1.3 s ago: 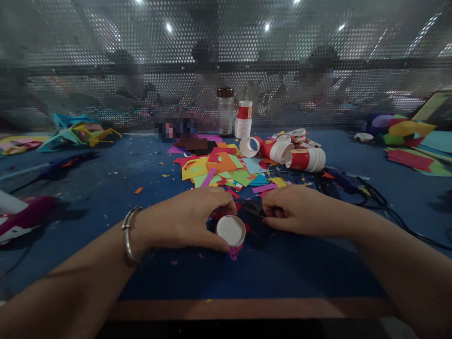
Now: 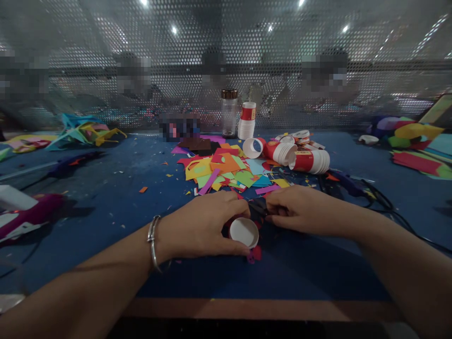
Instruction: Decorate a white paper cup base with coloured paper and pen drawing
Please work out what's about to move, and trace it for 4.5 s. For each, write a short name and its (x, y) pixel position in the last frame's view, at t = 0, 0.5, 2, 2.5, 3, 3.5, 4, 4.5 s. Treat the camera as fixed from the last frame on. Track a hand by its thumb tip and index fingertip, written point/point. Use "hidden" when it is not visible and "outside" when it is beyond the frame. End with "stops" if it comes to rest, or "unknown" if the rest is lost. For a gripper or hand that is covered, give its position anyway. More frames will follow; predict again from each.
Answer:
left hand: (250, 256)/(246, 226) (238, 178)/(235, 177) (176, 253)/(173, 262) unknown
right hand: (270, 218)/(281, 223) (268, 219)/(281, 221) (266, 220)/(278, 221) (265, 220)/(278, 221) (264, 219)/(274, 222) (267, 217)/(277, 220) (296, 175)/(303, 183) (295, 190)/(294, 193)

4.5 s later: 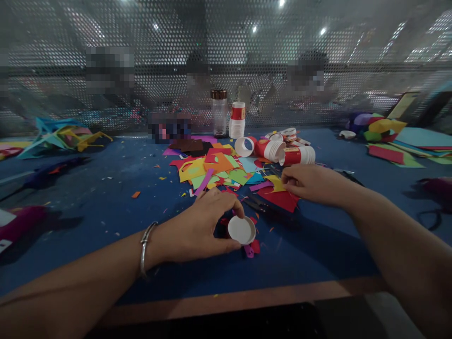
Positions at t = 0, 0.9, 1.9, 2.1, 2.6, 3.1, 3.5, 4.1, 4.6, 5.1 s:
black pen: hidden (292, 178) (296, 206) (297, 215) (278, 216) (269, 216) (268, 218) (272, 224) (269, 213) (261, 203)
right hand: (287, 185)/(285, 188) (291, 175)/(280, 174) unknown

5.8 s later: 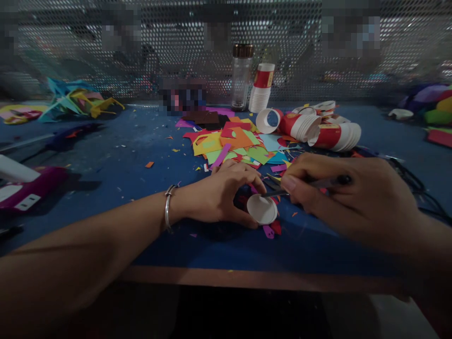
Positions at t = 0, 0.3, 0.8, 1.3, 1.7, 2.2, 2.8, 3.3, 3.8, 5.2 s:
black pen: (308, 186) (302, 193) (300, 193) (305, 204) (301, 200) (292, 185) (308, 177) (303, 183) stops
right hand: (286, 181)/(291, 199) (280, 188)/(287, 204) (280, 187)/(284, 202) (282, 197)/(293, 215) (278, 193)/(301, 219) (268, 178)/(300, 206) (285, 166)/(298, 193) (280, 175)/(293, 197) (283, 178)/(295, 204) (283, 176)/(296, 199)

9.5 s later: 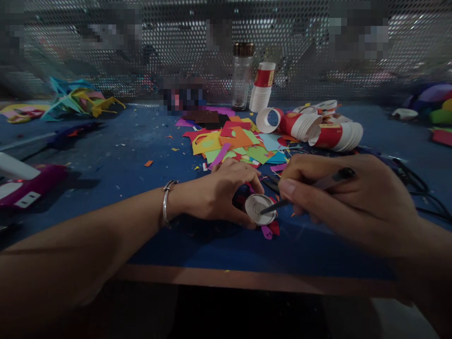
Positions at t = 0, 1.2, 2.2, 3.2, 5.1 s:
right hand: (280, 181)/(293, 209) (282, 181)/(296, 206) (283, 179)/(302, 206) (280, 177)/(288, 199) (281, 179)/(295, 204)

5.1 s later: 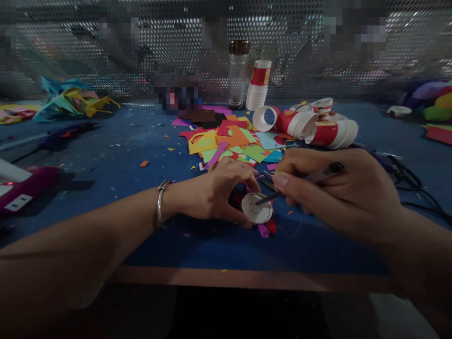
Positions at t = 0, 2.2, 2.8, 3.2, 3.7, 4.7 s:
right hand: (275, 176)/(289, 201) (276, 178)/(295, 202) (280, 177)/(307, 205) (275, 179)/(287, 203) stops

